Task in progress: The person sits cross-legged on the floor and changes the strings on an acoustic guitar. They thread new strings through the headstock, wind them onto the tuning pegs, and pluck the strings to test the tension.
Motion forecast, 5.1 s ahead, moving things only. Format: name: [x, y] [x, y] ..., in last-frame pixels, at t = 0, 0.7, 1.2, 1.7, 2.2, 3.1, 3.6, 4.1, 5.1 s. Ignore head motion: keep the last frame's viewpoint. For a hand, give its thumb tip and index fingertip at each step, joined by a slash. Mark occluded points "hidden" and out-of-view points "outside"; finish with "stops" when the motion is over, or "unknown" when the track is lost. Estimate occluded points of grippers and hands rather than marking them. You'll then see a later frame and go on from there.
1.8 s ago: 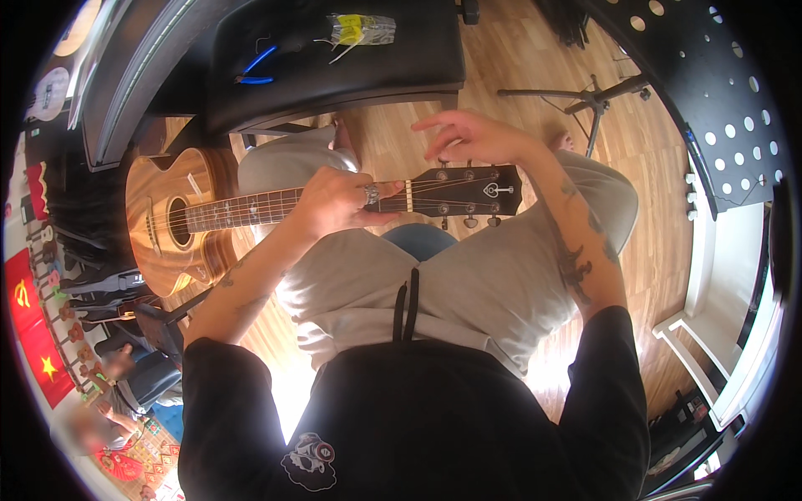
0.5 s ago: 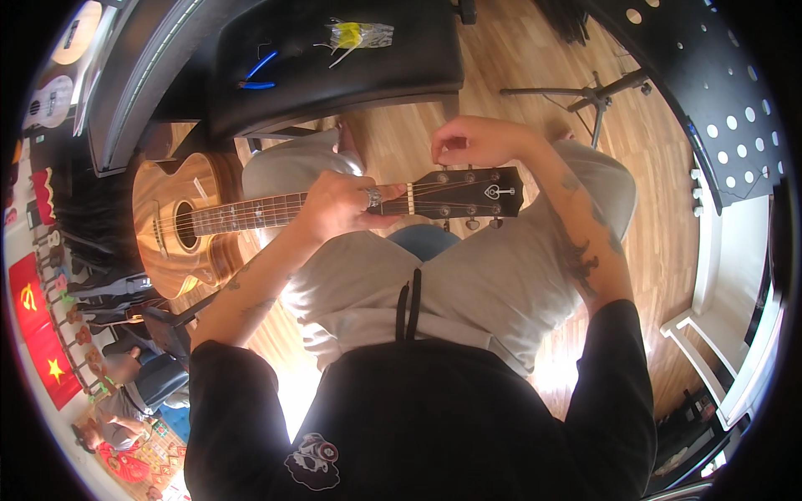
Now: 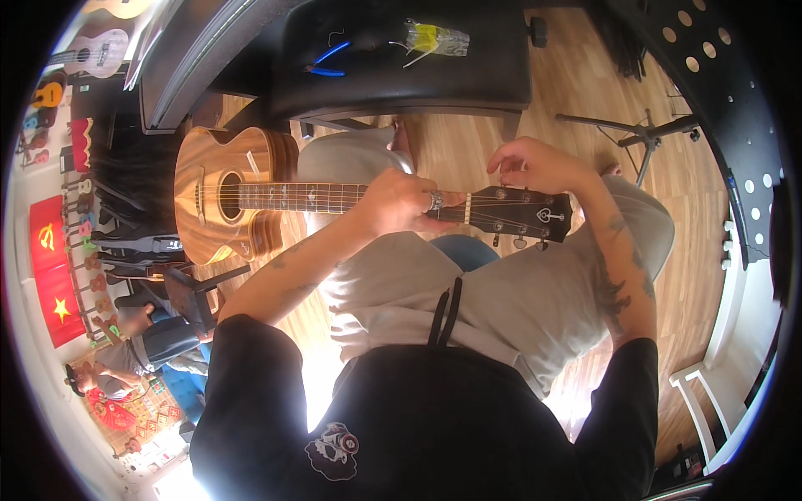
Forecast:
wooden acoustic guitar: [276, 195] [273, 196] [284, 193] [291, 195] [294, 198] [298, 195] [295, 197] [275, 195] [284, 199]
left hand: [447, 225]/[461, 198] [450, 224]/[466, 196] [446, 226]/[461, 199] [443, 222]/[458, 198] [444, 222]/[458, 198] [442, 223]/[459, 199] [444, 223]/[458, 200] [429, 225]/[467, 199] [418, 223]/[457, 198]
right hand: [505, 179]/[499, 175] [499, 176]/[505, 177] [510, 173]/[504, 175] [497, 181]/[491, 175] [509, 178]/[492, 180] [490, 178]/[492, 175] [495, 179]/[497, 176] [505, 181]/[502, 181] [487, 175]/[496, 176]

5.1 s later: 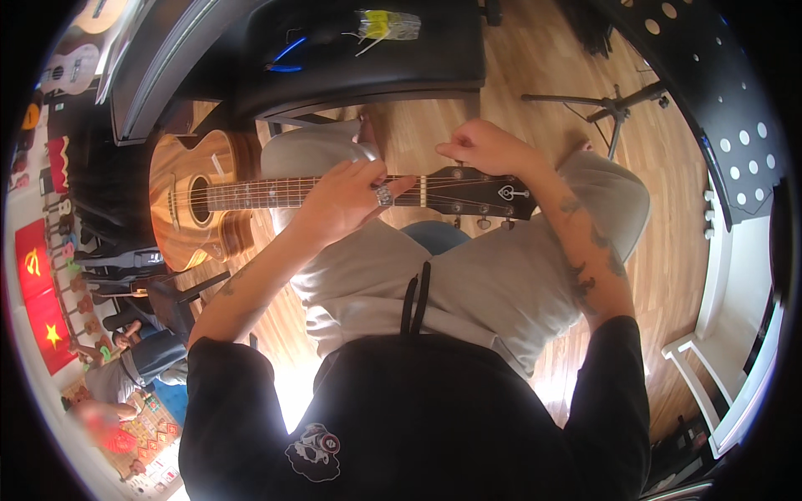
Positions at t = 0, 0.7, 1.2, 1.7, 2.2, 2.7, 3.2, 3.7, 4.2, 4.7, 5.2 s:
wooden acoustic guitar: [246, 195] [248, 194] [236, 196] stops
left hand: [379, 208]/[415, 179] [382, 213]/[416, 178] [388, 214]/[411, 178] [402, 198]/[416, 172] [399, 199]/[404, 181] [391, 209]/[385, 184] [338, 209]/[313, 178] [313, 212]/[288, 186] [313, 209]/[285, 183] [312, 212]/[280, 185] [401, 186]/[403, 180]
right hand: [446, 155]/[457, 155] [462, 157]/[456, 159] [465, 150]/[460, 151] [457, 151]/[480, 155] [454, 155]/[484, 160] [457, 157]/[462, 161] [463, 155]/[465, 158] [471, 153]/[473, 154] [473, 154]/[475, 155] [470, 164]/[463, 163] [456, 158]/[468, 159]

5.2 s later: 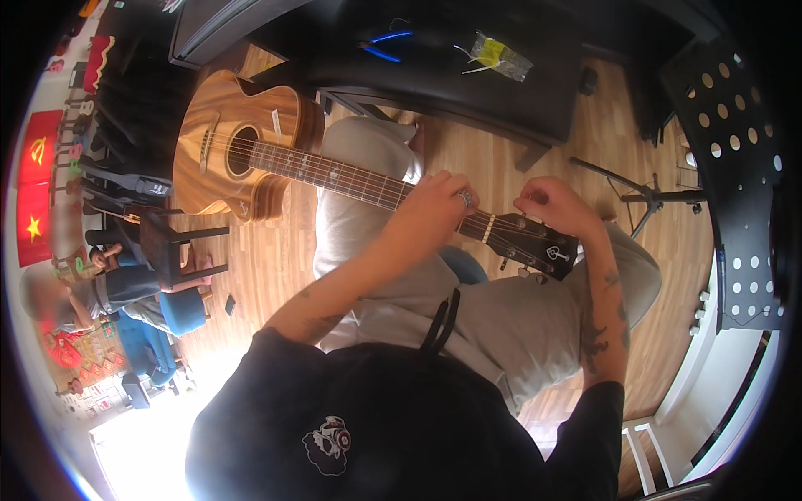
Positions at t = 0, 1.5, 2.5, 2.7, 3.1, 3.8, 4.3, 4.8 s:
wooden acoustic guitar: [286, 162] [309, 165] stops
left hand: [466, 213]/[469, 208] [436, 215]/[452, 203] [414, 224]/[454, 198] [430, 229]/[453, 203] [430, 229]/[454, 203] [431, 227]/[456, 201] [427, 226]/[476, 207] [429, 228]/[480, 209]

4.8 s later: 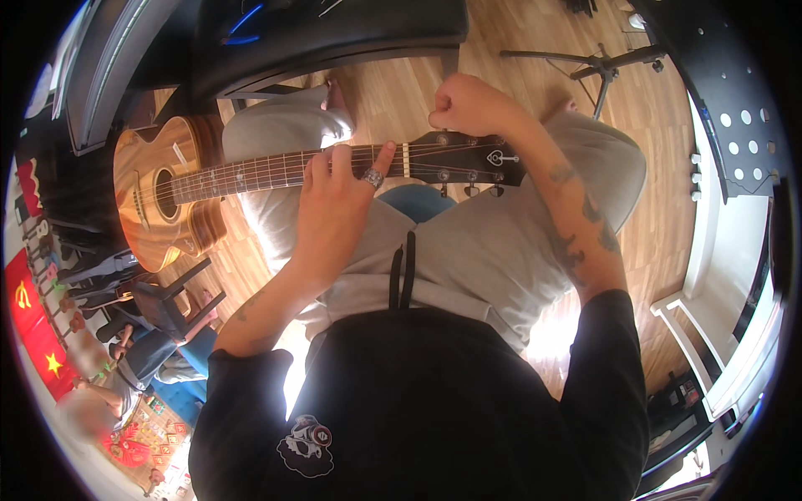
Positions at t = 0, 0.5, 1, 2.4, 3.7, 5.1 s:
left hand: [348, 186]/[392, 144] [347, 181]/[368, 146] [323, 184]/[301, 154] [324, 181]/[293, 149] [325, 183]/[302, 149] [318, 190]/[299, 153]
right hand: [438, 122]/[449, 119] [441, 118]/[451, 114] [441, 116]/[457, 121] [440, 115]/[467, 121] [442, 113]/[475, 116] [449, 124]/[449, 129]

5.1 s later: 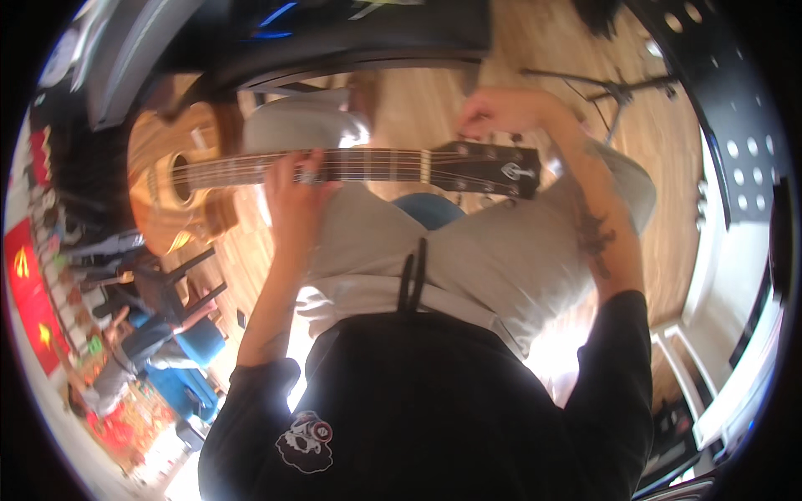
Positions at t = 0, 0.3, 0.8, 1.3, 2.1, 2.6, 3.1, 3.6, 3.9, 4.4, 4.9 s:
left hand: [334, 187]/[320, 149] [347, 183]/[329, 148] [349, 165]/[335, 135] [344, 171]/[332, 140] [348, 179]/[345, 145] [349, 172]/[345, 140] [349, 178]/[345, 144] [348, 176]/[344, 143] [346, 174]/[341, 137] [347, 177]/[344, 141] [350, 176]/[347, 140]
right hand: [468, 136]/[468, 141] [485, 131]/[476, 131] [483, 109]/[474, 102] [461, 129]/[459, 128] [478, 130]/[467, 128] [456, 121]/[472, 133] [471, 137]/[461, 136] [472, 118]/[464, 121] [448, 115]/[475, 130] [456, 128]/[466, 136] [453, 120]/[483, 132]

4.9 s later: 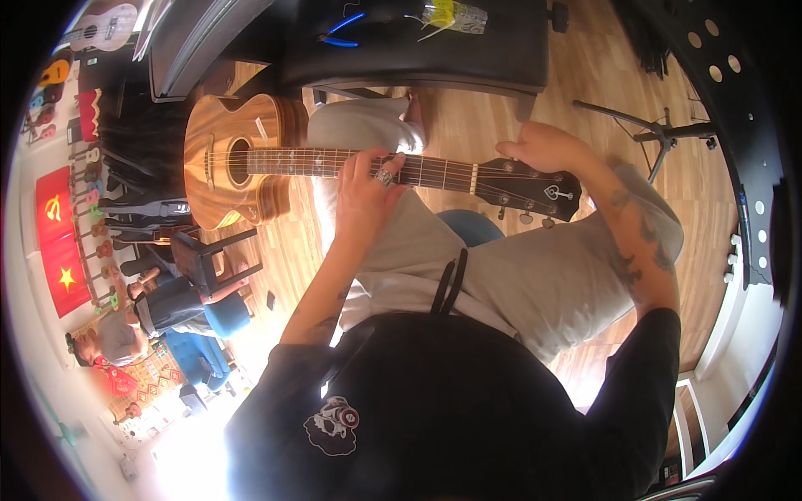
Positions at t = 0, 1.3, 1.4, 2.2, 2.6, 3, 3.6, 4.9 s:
wooden acoustic guitar: [283, 162] [291, 164] [291, 163] [279, 163] [279, 159] [287, 163] [301, 163] [307, 159]
left hand: [401, 189]/[402, 157] [398, 189]/[398, 158] [398, 189]/[397, 158] [400, 188]/[403, 155] [404, 186]/[408, 156] [401, 188]/[401, 158] [432, 179]/[427, 158] [514, 144]/[508, 152]
right hand: [500, 148]/[527, 161] [518, 154]/[510, 154] [520, 152]/[509, 152] [506, 150]/[520, 161] [521, 161]/[513, 161] [522, 154]/[513, 152] [531, 137]/[525, 140] [544, 183]/[545, 174]

